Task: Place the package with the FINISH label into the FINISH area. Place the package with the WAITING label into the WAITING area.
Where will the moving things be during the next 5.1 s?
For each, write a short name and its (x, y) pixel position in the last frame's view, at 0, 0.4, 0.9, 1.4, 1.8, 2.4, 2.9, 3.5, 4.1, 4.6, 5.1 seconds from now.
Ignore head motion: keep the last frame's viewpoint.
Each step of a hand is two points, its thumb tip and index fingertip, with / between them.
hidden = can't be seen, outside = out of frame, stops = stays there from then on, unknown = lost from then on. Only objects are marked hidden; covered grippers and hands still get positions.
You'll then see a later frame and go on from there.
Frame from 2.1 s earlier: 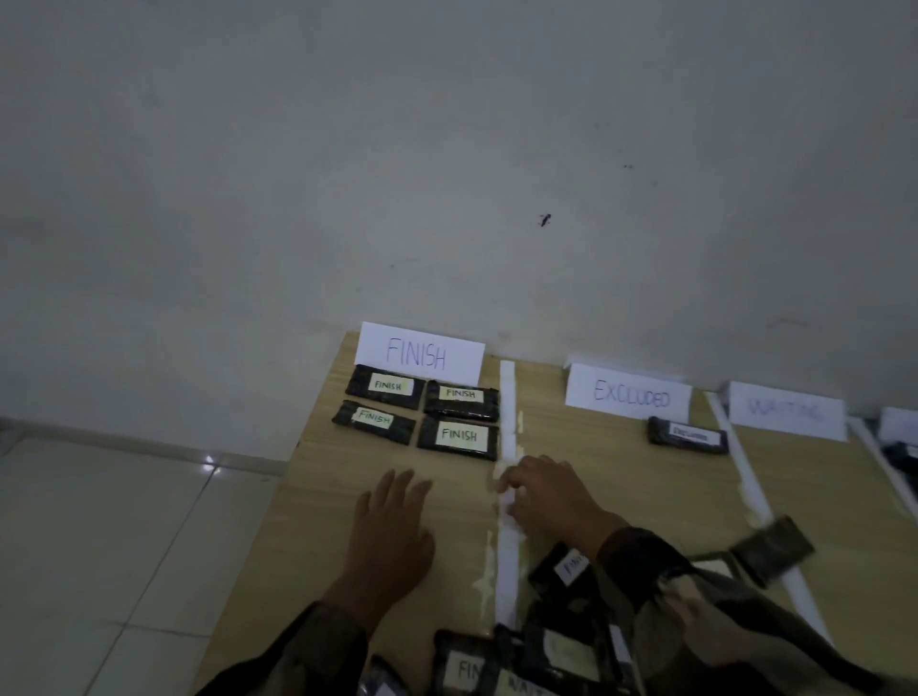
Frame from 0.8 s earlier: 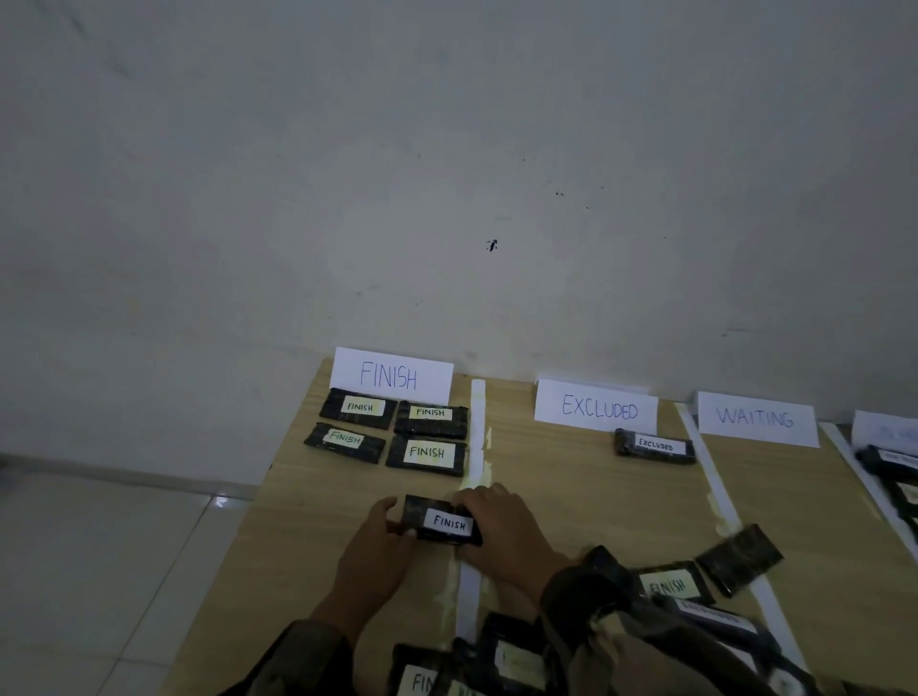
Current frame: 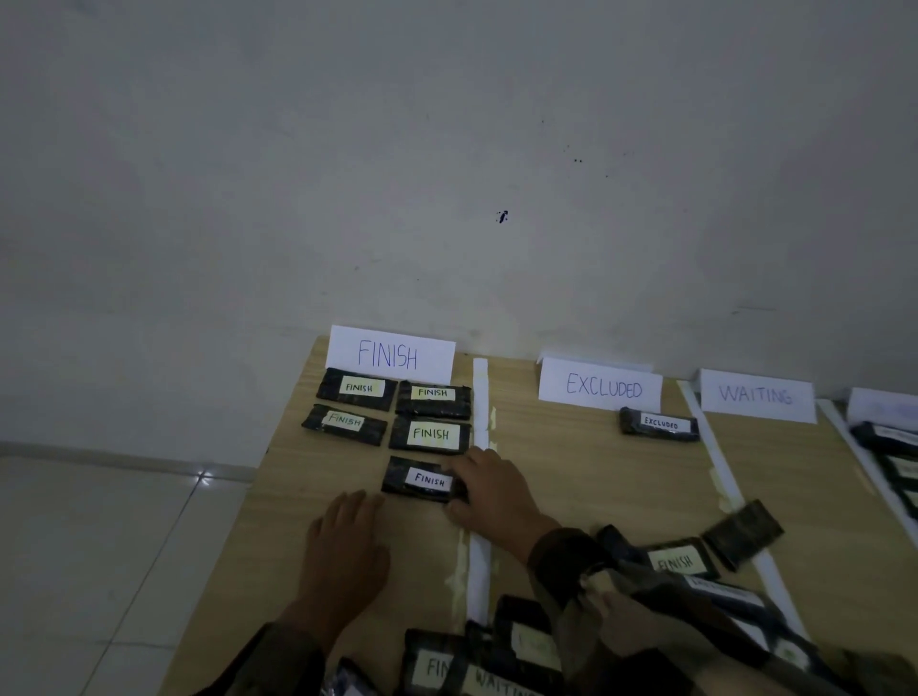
small black WAITING package: hidden hidden hidden (522, 620) (525, 610) (526, 572) (531, 554) (633, 534) (788, 487) (809, 436) (816, 433)
left hand: (382, 540)/(377, 500) (441, 589)/(435, 557) (516, 635)/(496, 583) (521, 609)/(492, 579) (517, 594)/(497, 575) (489, 581)/(487, 566) (534, 541)/(517, 527) (612, 531)/(588, 499) (766, 532)/(743, 493) (778, 493)/(760, 457) (786, 480)/(760, 454)
right hand: (451, 498)/(446, 466) (505, 604)/(514, 587) (541, 602)/(525, 605) (545, 621)/(527, 601) (535, 639)/(527, 578) (536, 594)/(537, 535) (537, 559)/(539, 520) (648, 557)/(637, 512) (810, 497)/(791, 466) (834, 440)/(816, 417) (835, 464)/(814, 437)

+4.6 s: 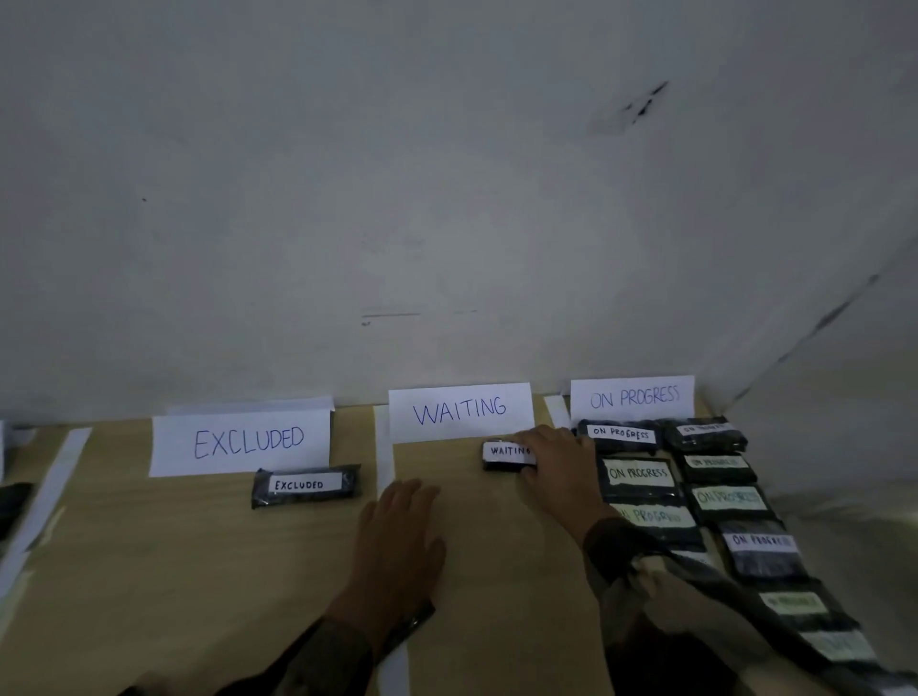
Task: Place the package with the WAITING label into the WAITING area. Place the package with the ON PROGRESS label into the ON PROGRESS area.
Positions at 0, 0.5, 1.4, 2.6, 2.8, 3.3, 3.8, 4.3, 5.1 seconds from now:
black ON PROGRESS package: (412, 621) (412, 621) (402, 623) outside outside outside outside outside outside
left hand: (439, 550)/(435, 499) (423, 542)/(423, 500) (356, 627)/(362, 593) outside/(534, 640) outside outside outside outside outside
right hand: (529, 457)/(515, 428) (494, 503)/(481, 467) (439, 648)/(425, 636) outside outside outside outside outside outside

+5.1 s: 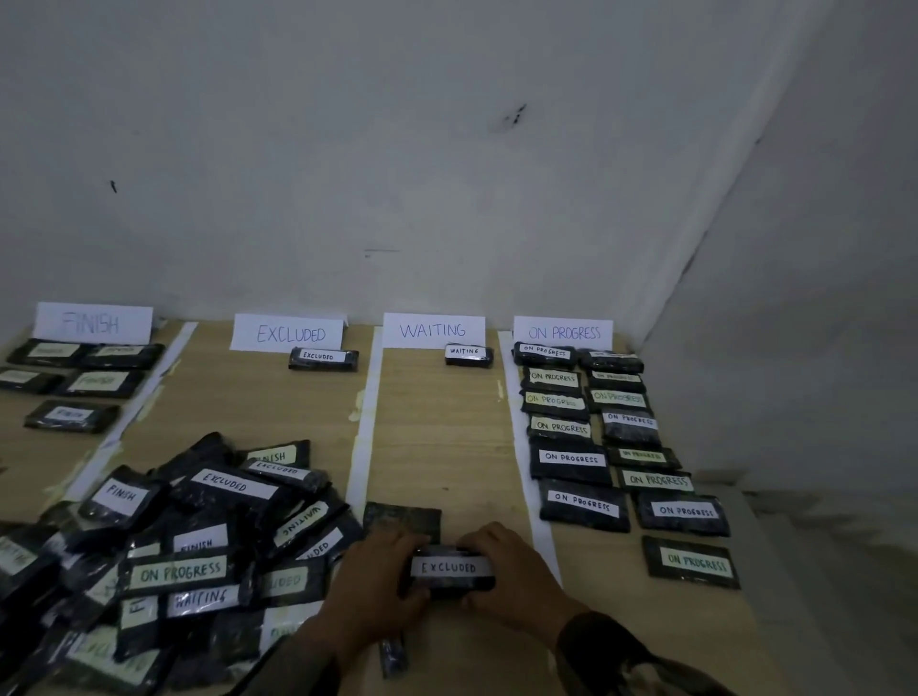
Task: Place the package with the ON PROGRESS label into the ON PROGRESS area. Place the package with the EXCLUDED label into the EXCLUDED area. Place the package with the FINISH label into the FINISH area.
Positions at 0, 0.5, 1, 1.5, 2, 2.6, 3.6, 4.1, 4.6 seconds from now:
thick black EXCLUDED package: (450, 568) (411, 508) (297, 418) (245, 359) stops
black package with yellow FINISH label: (273, 456) (273, 456) (273, 456) (273, 456) (273, 456) (272, 459) (271, 415) (226, 417) (82, 413)
left hand: (431, 585)/(432, 531) (386, 529)/(393, 477) (218, 447)/(218, 398) (206, 423)/(205, 399) (199, 415)/(204, 408) (207, 412)/(230, 398) (251, 426)/(250, 405) (154, 443)/(166, 420) (18, 462)/(12, 432)
right hand: (458, 595)/(455, 539) (418, 531)/(422, 477) (302, 438)/(310, 392) (249, 369)/(261, 335) (246, 368)/(259, 338) (290, 454)/(288, 434) (281, 432)/(285, 397) (231, 436)/(246, 396) (84, 429)/(103, 392)

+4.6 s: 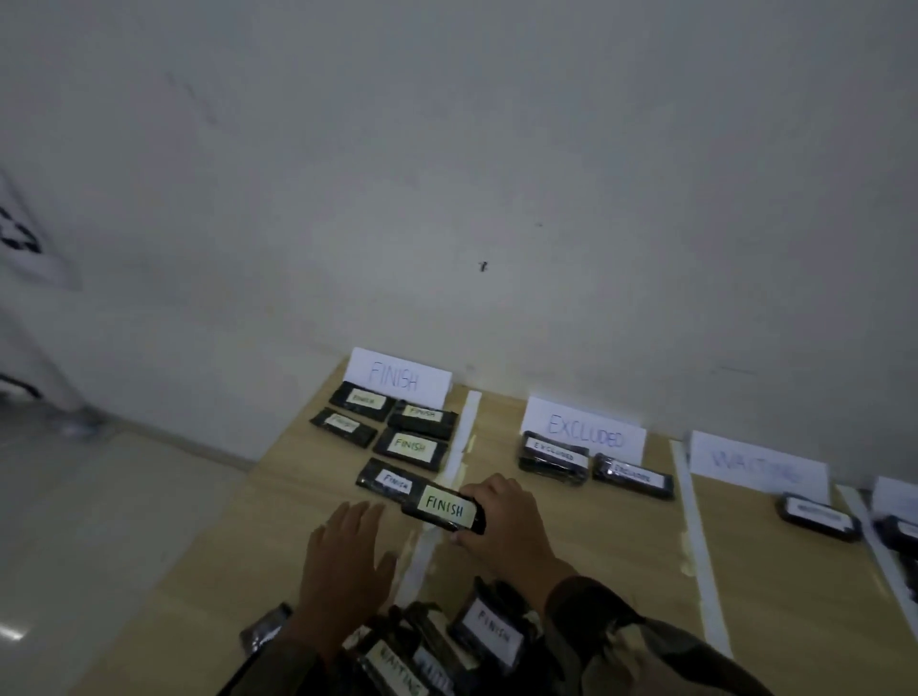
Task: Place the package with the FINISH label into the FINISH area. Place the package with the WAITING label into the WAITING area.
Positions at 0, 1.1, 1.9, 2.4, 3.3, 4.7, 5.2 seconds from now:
black package with yellow FINISH label: (445, 507) (321, 452) stops
wide black FINISH package: hidden hidden (354, 604) (354, 570) (295, 492) stops
long black WAITING package: (267, 630) (267, 630) (267, 630) (267, 630) (267, 630) (295, 610) (315, 580)
left hand: (395, 552)/(379, 509) (282, 528)/(285, 512) (339, 601)/(359, 559) (328, 546)/(328, 534) (240, 537)/(246, 491) (292, 584)/(289, 564) (299, 556)/(301, 534)
right hand: (449, 529)/(458, 485) (319, 459)/(332, 439) (346, 618)/(361, 602) (343, 605)/(363, 530) (282, 510)/(311, 457) (283, 585)/(313, 542) (327, 602)/(341, 537)

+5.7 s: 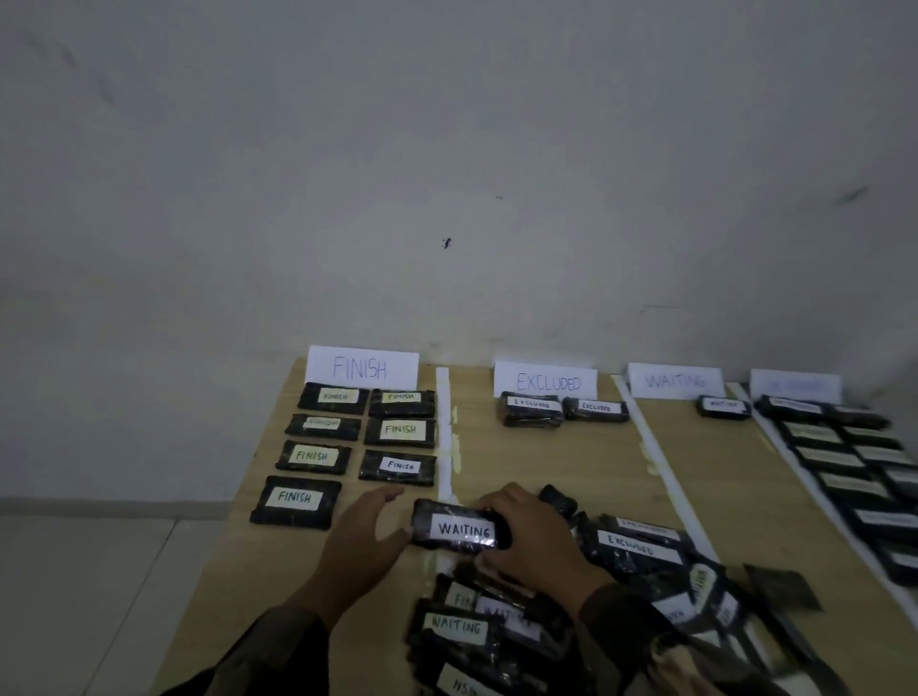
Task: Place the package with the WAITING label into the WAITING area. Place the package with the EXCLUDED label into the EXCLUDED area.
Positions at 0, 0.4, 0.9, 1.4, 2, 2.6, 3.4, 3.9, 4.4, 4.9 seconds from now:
long black WAITING package: (460, 527) (576, 504) (691, 479) (670, 424) (660, 409) (671, 407) stops
slim black EXCLUDED package: hidden hidden (652, 540) (652, 540) (652, 540) (652, 540) (654, 528) (680, 516) (652, 474) (611, 434)
left hand: (407, 526)/(400, 485) (526, 528)/(516, 494) (666, 496)/(641, 474) (680, 483)/(663, 458) (675, 462)/(655, 433) (675, 486)/(666, 464) (638, 522)/(647, 497) (659, 515)/(658, 494) (650, 492)/(612, 458) (609, 493)/(586, 476)
right hand: (475, 551)/(473, 501) (598, 533)/(600, 485) (728, 490)/(721, 459) (696, 431)/(693, 406) (686, 412)/(678, 388) (722, 481)/(701, 470) (692, 538)/(682, 512) (716, 533)/(691, 492) (675, 486)/(666, 458) (628, 440)/(624, 413)

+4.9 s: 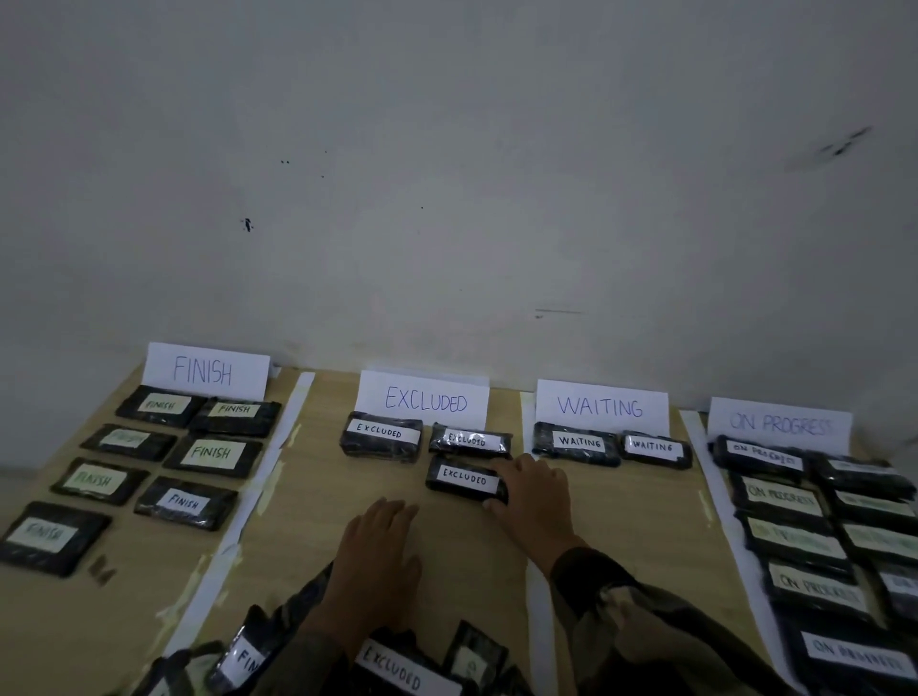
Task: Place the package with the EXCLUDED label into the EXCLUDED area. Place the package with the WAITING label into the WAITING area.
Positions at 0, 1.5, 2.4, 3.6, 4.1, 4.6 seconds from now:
large black EXCLUDED package: (406, 672) (404, 613) (352, 479) (346, 490) stops
glossy black WAITING package: (304, 600) (304, 600) (304, 600) (302, 581) (294, 598) (410, 573)
left hand: (416, 571)/(413, 536) (339, 590)/(348, 534) (274, 574)/(288, 527) (274, 575)/(279, 555) (266, 589)/(266, 557) (325, 582)/(342, 550)
right hand: (484, 491)/(493, 452) (423, 652)/(424, 581) (384, 493)/(383, 453) (319, 612)/(327, 574) (287, 642)/(305, 562) (412, 616)/(428, 546)

